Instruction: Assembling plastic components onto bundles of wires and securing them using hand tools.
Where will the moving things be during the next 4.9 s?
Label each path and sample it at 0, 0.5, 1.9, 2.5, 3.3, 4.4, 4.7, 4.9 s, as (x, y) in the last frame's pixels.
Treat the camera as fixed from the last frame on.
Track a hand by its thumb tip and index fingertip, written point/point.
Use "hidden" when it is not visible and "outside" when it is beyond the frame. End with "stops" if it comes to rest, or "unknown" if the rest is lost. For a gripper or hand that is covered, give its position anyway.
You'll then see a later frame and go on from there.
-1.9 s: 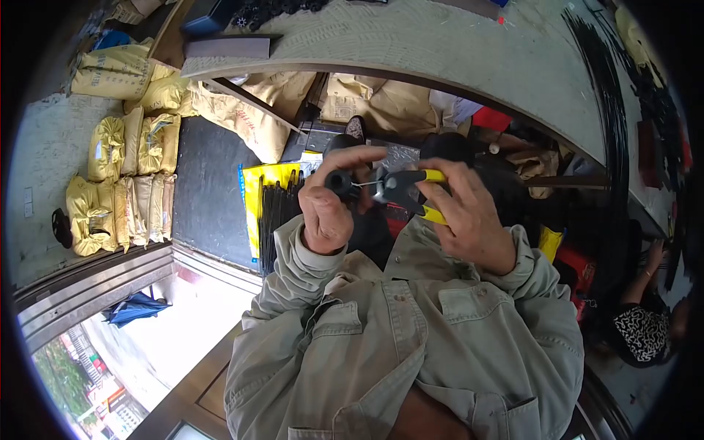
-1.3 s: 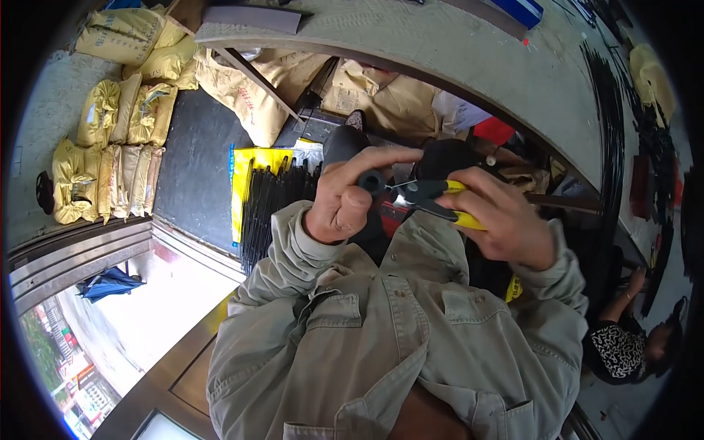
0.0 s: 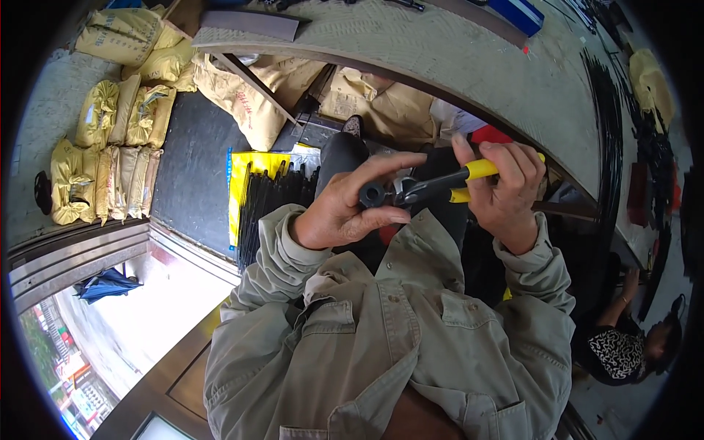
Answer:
yellow-handled end-cutting pliers: (460, 181) (455, 184) (436, 188) (417, 179) outside (491, 117) (492, 160) (433, 177)
black rib bundle with plastic hub: (372, 195) (378, 188) (373, 191) (356, 171) (346, 149) (396, 179) (398, 196) (398, 199)
left hand: (405, 222)/(413, 154) (407, 226)/(414, 146) (406, 217)/(400, 167) (357, 180)/(377, 146) (333, 149)/(364, 146) (380, 184)/(416, 162) (388, 204)/(422, 174) (390, 203)/(421, 174)
right hand: (468, 155)/(481, 148) (480, 172)/(494, 159) (459, 198)/(459, 173) (432, 189)/(430, 173) outside (429, 181)/(425, 167) (446, 185)/(454, 175) (449, 185)/(452, 177)

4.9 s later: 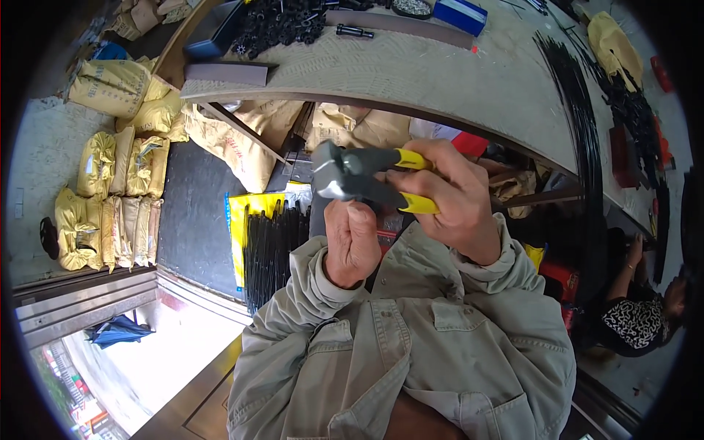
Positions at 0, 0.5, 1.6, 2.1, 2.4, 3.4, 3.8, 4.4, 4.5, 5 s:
yellow-handled end-cutting pliers: (391, 178) (433, 153) (382, 197) (379, 182) (383, 193) (409, 206) (480, 98) (503, 92) stops
black rib bundle with plastic hub: (359, 200) (360, 205) (308, 202) (308, 202) (309, 209) (333, 203) (188, 261) (291, 238) (301, 221) hidden
left hand: (349, 201)/(383, 179) (341, 213)/(377, 188) (289, 211)/(328, 188) (283, 213)/(325, 182) (298, 219)/(323, 177) (326, 215)/(357, 188) (101, 334)/(94, 282) (290, 221)/(272, 213) (305, 213)/(289, 202) (370, 224)/(365, 215)
right hand: (407, 182)/(405, 174) (382, 213)/(383, 199) (411, 195)/(401, 182) (415, 168)/(408, 152) (427, 186)/(416, 171) (438, 216)/(420, 204) (482, 111)/(485, 92) (569, 142)/(588, 137) (577, 146)/(595, 144) (579, 124)/(590, 131)

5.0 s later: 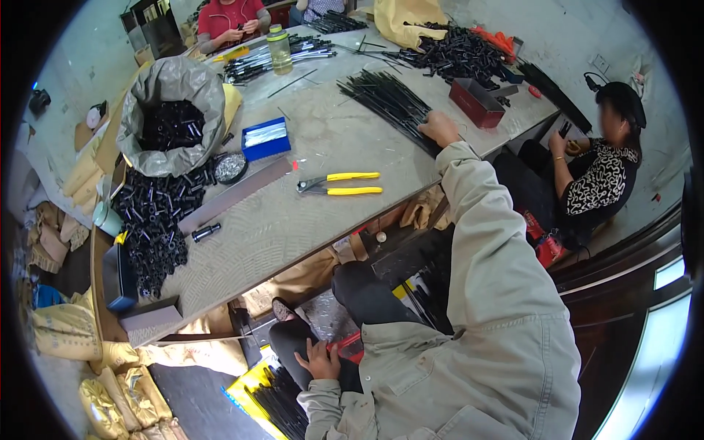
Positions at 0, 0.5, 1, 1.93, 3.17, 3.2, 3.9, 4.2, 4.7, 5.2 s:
bundle of thin black ribs: (424, 117) (417, 88) (392, 20) (247, 124) (231, 237) (231, 242) (227, 243) (208, 236) (248, 228) (245, 234)
single thin black rib: hidden hidden (383, 141) (383, 141) (383, 141) (383, 141) (383, 141) (389, 141) (351, 121) (275, 249)
left hand: (336, 347)/(328, 343) (338, 345)/(330, 343) (338, 344)/(331, 343) (255, 134)/(260, 129) (217, 211)/(223, 178) (212, 210)/(217, 175) (204, 204)/(211, 182) (187, 208)/(203, 188) (242, 198)/(249, 168) (234, 212)/(247, 179)
right hand: (419, 126)/(433, 119) (419, 95)/(428, 100) (386, 26)/(394, 32) (256, 160)/(257, 146) (280, 271)/(268, 274) (283, 280)/(272, 283) (272, 274)/(262, 269) (382, 138)/(387, 136) (356, 121)/(359, 121) (287, 240)/(292, 236)

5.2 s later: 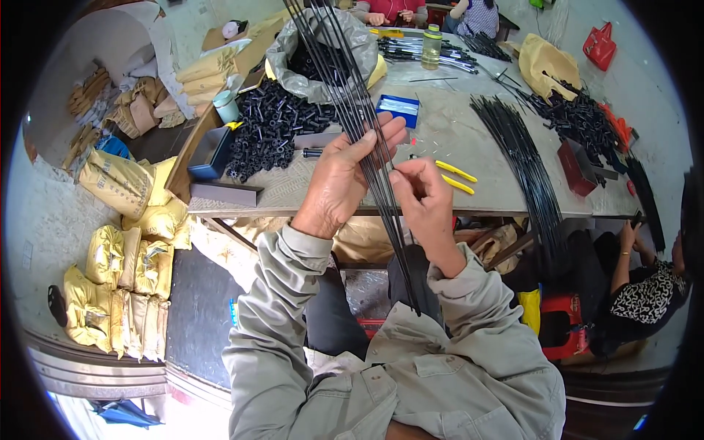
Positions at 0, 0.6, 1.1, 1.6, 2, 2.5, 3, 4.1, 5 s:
bundle of thin black ribs: (366, 154) (358, 144) (332, 170) (338, 159) (343, 200) (353, 209) (359, 193) stops
short silver wire: hidden hidden hidden hidden hidden hidden (392, 105) (368, 131) (366, 129)
left hand: (372, 130)/(388, 117) (361, 120)/(374, 112) (332, 153)/(336, 136) (354, 194)/(361, 185) (329, 162)/(345, 131) (368, 222)/(372, 179) (366, 219)/(373, 182) (350, 199)/(367, 176) (349, 198)/(366, 175)
right hand: (394, 176)/(399, 175) (373, 178)/(365, 179) (358, 222)/(342, 224) (385, 194)/(367, 196) (357, 248)/(350, 247) (367, 245)/(366, 233) (396, 107)/(393, 108) (378, 130)/(378, 130) (378, 129)/(374, 129)

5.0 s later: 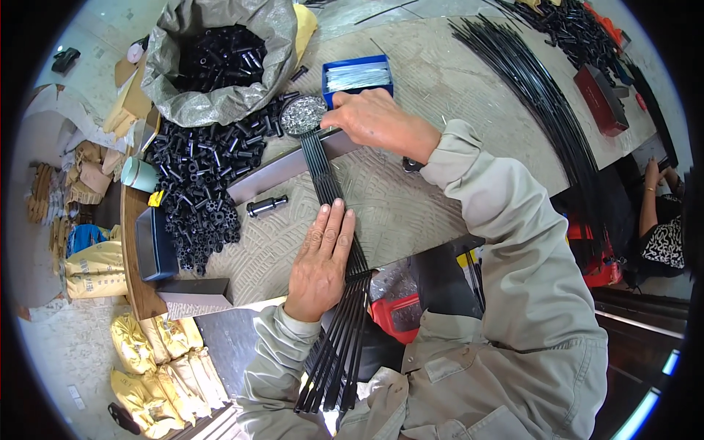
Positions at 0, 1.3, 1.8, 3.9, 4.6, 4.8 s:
short silver wire: (321, 130) (324, 127) (347, 69) (325, 136) (315, 139) (315, 140)
left hand: (338, 253)/(349, 214) (368, 269)/(346, 214) (356, 255)/(341, 209) unknown
right hand: (340, 123)/(333, 123) (349, 121)/(348, 118) (353, 67)/(348, 67) (347, 120)/(345, 123) (332, 127)/(329, 128) (327, 128)/(327, 128)

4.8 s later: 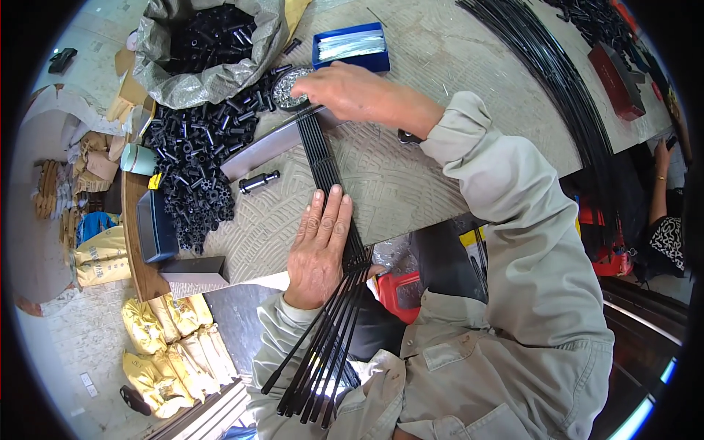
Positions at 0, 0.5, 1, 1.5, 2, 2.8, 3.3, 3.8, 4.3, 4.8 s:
bundle of thin black ribs: (351, 240) (342, 215) (337, 188) (318, 320) (324, 331) (319, 312) (348, 285) (449, 370) (363, 270) (355, 327)
short silver wire: hidden (340, 41) (352, 31) (338, 320) (326, 311) (311, 339) hidden hidden hidden (355, 356)
left hand: (381, 266)/(348, 198) (371, 243)/(351, 190) (371, 246)/(357, 201) (326, 307)/(317, 257) (325, 311)/(328, 277) (353, 324)/(333, 277) (379, 245)/(365, 215) (341, 339)/(302, 324) (393, 325)/(384, 322) (369, 371)/(375, 347)
right hand: (318, 100)/(317, 100) (351, 37)/(353, 36) (365, 30)/(354, 27) (405, 304)/(367, 327) (393, 293)/(346, 326) (358, 324)/(320, 351) (425, 410)/(412, 411) (579, 392)/(571, 384) (412, 334)/(406, 328) (400, 351)/(391, 346)

